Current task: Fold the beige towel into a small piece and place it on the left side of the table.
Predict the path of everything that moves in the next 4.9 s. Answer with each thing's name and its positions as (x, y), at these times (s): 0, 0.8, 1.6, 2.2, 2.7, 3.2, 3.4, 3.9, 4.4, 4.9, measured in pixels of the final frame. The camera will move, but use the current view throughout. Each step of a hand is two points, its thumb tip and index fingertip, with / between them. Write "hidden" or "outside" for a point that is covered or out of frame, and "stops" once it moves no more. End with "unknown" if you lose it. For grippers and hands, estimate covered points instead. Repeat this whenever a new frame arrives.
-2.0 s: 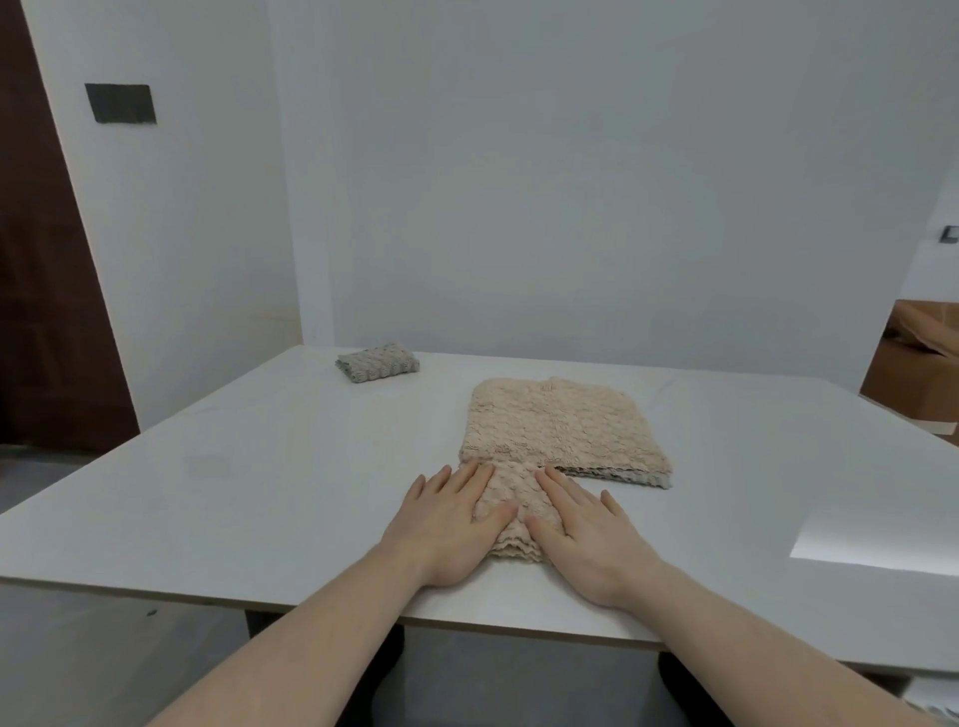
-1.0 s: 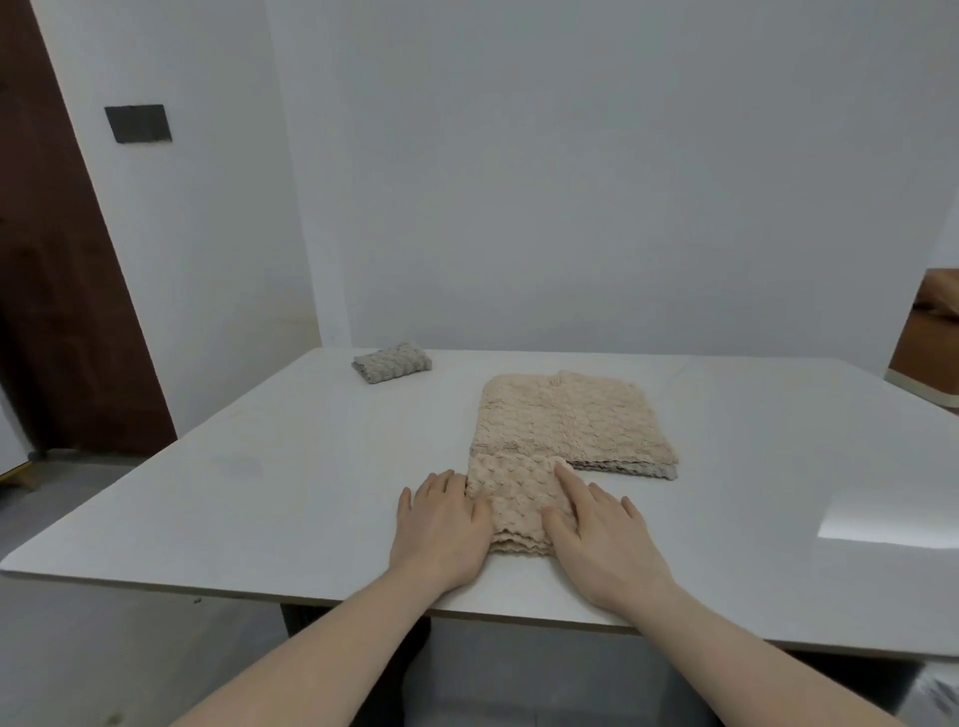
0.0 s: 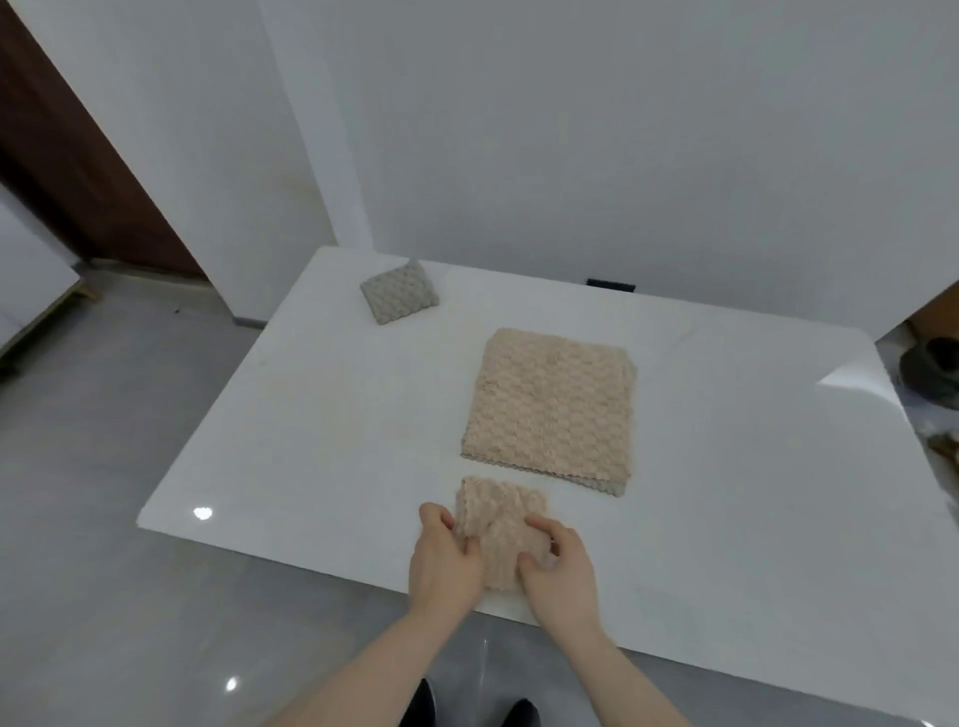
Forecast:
beige textured towel: (503, 531) (384, 451) (285, 404) (243, 382) (239, 399) (256, 385) (274, 370) (279, 371) (275, 369) (267, 362)
left hand: (464, 542)/(454, 527) (330, 462)/(346, 429) (214, 389)/(239, 378) (182, 356)/(199, 351) (179, 361)/(197, 360) (198, 347)/(228, 342) (213, 337)/(248, 330) (205, 340)/(249, 331) (203, 363)/(247, 358) (200, 369)/(245, 359)
right hand: (526, 563)/(521, 522) (403, 465)/(402, 429) (284, 399)/(292, 382) (213, 373)/(228, 358) (202, 390)/(220, 374) (214, 382)/(237, 367) (228, 368)/(253, 352) (225, 371)/(261, 361) (215, 381)/(264, 366) (235, 409)/(275, 390)

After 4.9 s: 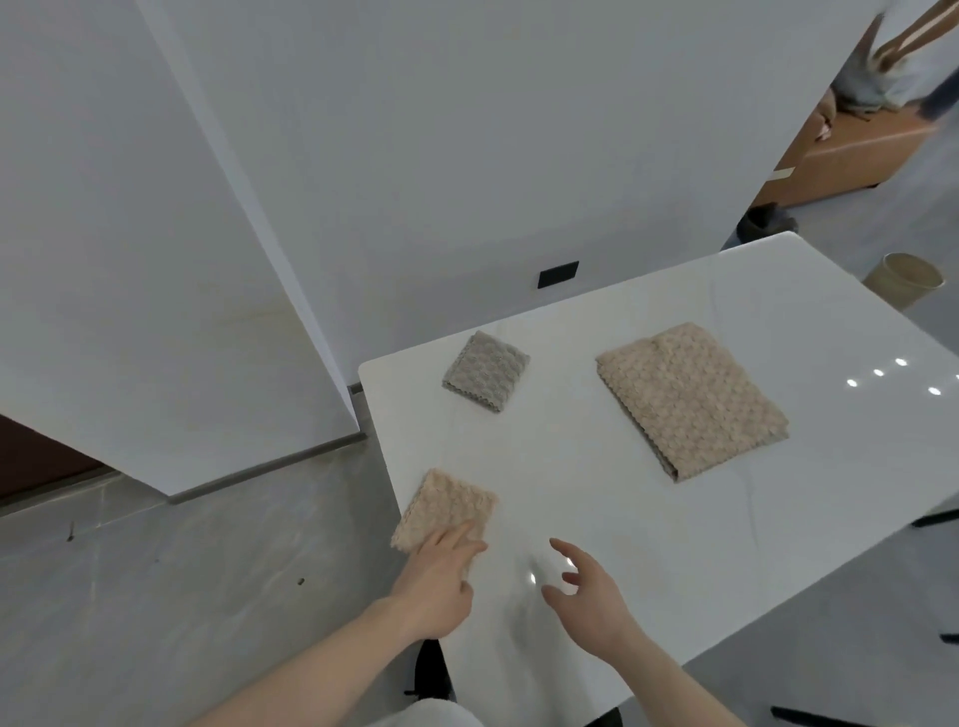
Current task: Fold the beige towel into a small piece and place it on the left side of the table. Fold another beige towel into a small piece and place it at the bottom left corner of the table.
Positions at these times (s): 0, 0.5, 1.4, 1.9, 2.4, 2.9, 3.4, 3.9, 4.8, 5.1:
left hand: (460, 573)/(483, 531) (581, 623)/(584, 572) (646, 563)/(637, 521) (789, 527)/(761, 492) (727, 481)/(710, 457) (722, 485)/(713, 468) (734, 505)/(710, 476) (738, 500)/(710, 469) (733, 506)/(730, 473) (736, 508)/(737, 474)
right hand: (549, 584)/(552, 538) (653, 611)/(635, 560) (734, 537)/(714, 501) (849, 478)/(823, 452) (782, 445)/(763, 425) (749, 447)/(748, 434) (782, 456)/(772, 448) (769, 446)/(761, 420) (771, 441)/(766, 442) (779, 443)/(778, 446)

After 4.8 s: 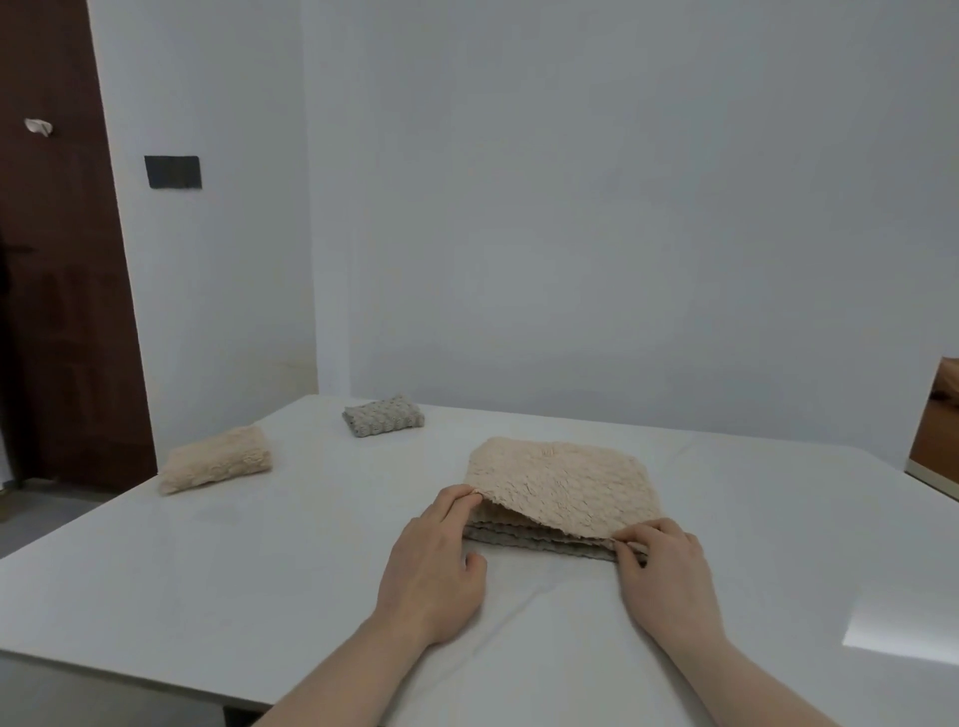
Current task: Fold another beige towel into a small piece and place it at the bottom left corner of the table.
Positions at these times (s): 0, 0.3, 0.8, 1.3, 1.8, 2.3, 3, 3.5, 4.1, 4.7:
beige textured towel: (560, 487) (559, 486) (556, 483) (556, 492) (559, 487) (563, 485) (577, 509) (591, 624) (576, 594) (578, 625)
left hand: (471, 548)/(482, 492) (470, 548)/(481, 485) (470, 544)/(485, 479) (470, 538)/(473, 523) (462, 518)/(470, 519) (472, 539)/(465, 464) (426, 447)/(436, 452) (442, 421)/(442, 439) (462, 463)/(475, 469) (443, 543)/(459, 546)
right hand: (621, 545)/(612, 543) (624, 542)/(615, 538) (627, 537)/(621, 535) (650, 532)/(643, 532) (662, 544)/(646, 520) (661, 545)/(649, 523) (753, 497)/(738, 484) (733, 458)/(715, 456) (693, 493)/(667, 485) (710, 592)/(694, 593)

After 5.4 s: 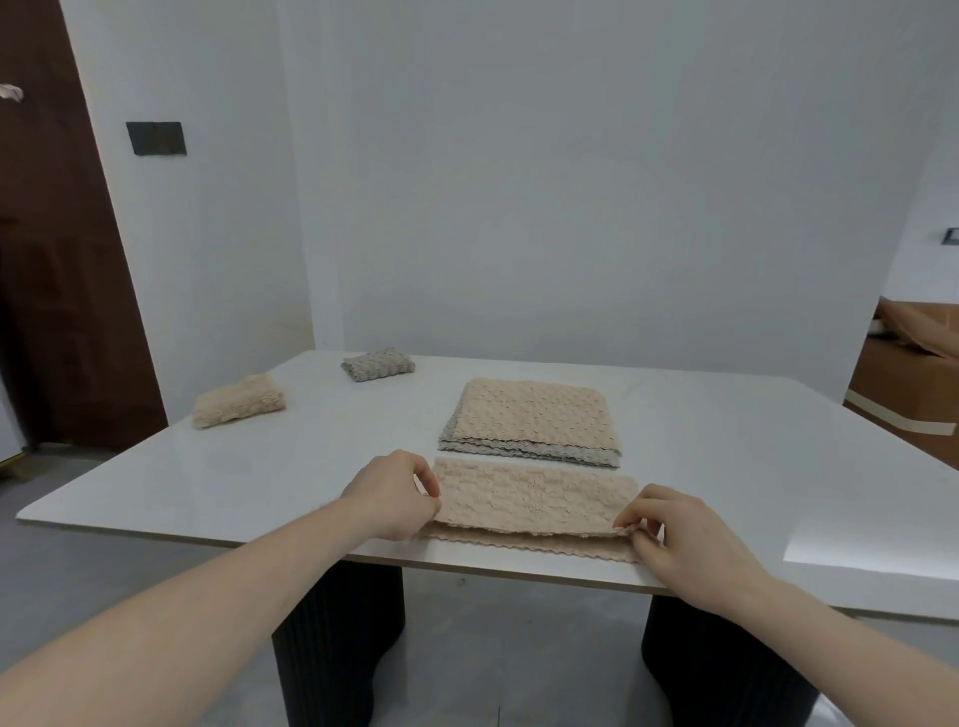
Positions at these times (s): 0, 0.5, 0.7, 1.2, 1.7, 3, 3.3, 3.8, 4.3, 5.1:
beige textured towel: (533, 507) (534, 510) (538, 512) (531, 499) (531, 499) (531, 499) (523, 496) (526, 496) (510, 489) (485, 488)
left hand: (436, 500)/(435, 496) (431, 516)/(429, 511) (456, 491)/(458, 486) (550, 503)/(531, 466) (547, 490)/(523, 454) (471, 483)/(447, 450) (471, 483)/(449, 449) (462, 478)/(443, 445) (439, 462)/(439, 445) (470, 470)/(454, 482)
right hand: (638, 536)/(618, 539) (638, 551)/(619, 557) (624, 508)/(610, 515) (576, 493)/(588, 469) (573, 482)/(584, 456) (603, 479)/(625, 473) (611, 481)/(616, 477) (611, 466)/(624, 454) (582, 427)/(596, 409) (551, 467)/(550, 449)

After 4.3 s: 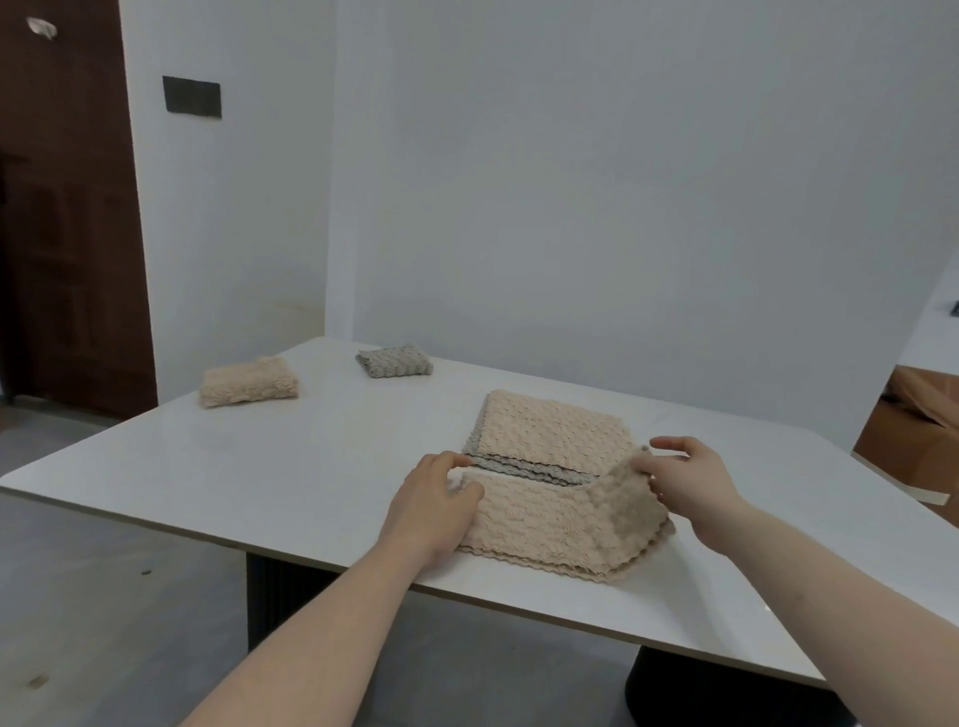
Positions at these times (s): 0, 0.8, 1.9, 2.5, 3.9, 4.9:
beige textured towel: (557, 523) (531, 518) (530, 516) (530, 516) (542, 488) (378, 414)
left hand: (475, 481)/(474, 461) (509, 494)/(487, 504) (515, 510)/(505, 471) (500, 498)/(474, 464) (512, 470)/(535, 440) (319, 403)/(351, 380)
right hand: (635, 463)/(648, 445) (596, 502)/(598, 482) (553, 515)/(551, 473) (548, 524)/(545, 486) (587, 475)/(569, 440) (414, 367)/(423, 357)

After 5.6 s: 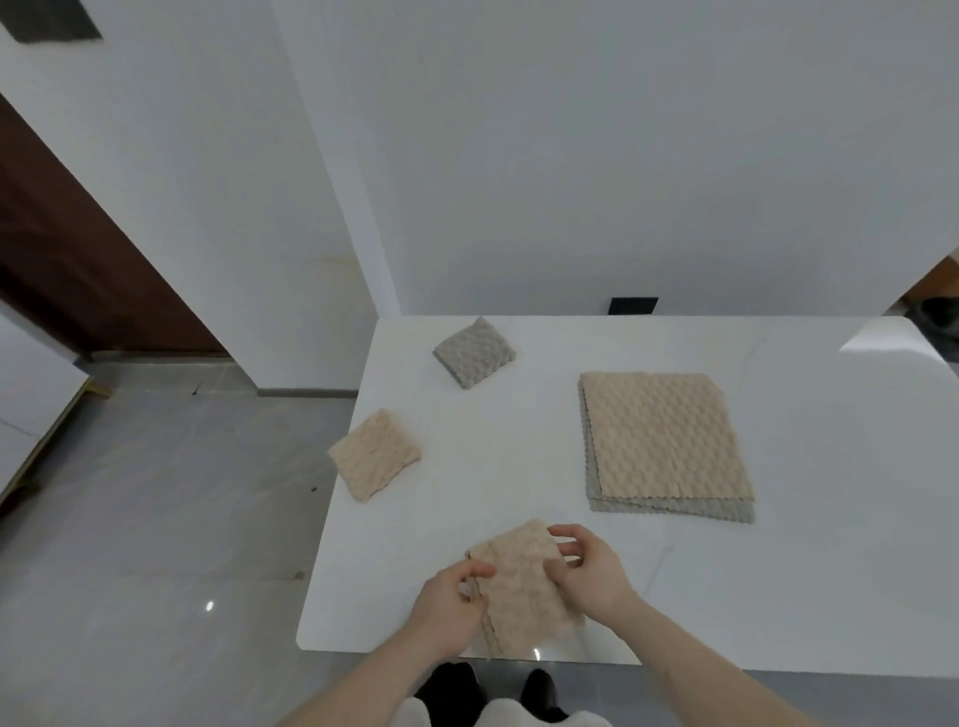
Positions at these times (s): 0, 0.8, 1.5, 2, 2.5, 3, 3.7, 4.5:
beige textured towel: (524, 588) (451, 576) (458, 576) (518, 588) (508, 585) (504, 586) (497, 573) (497, 573)
left hand: (479, 601)/(498, 578) (409, 597)/(425, 559) (405, 604)/(429, 563) (463, 599)/(480, 581) (446, 596)/(485, 567) (437, 599)/(466, 581) (590, 563)/(602, 538) (586, 579)/(561, 551)
right hand: (551, 563)/(546, 536) (462, 555)/(477, 528) (454, 631)/(461, 582) (495, 646)/(516, 588) (511, 654)/(502, 585) (528, 667)/(534, 612) (673, 613)/(668, 565) (748, 609)/(736, 563)

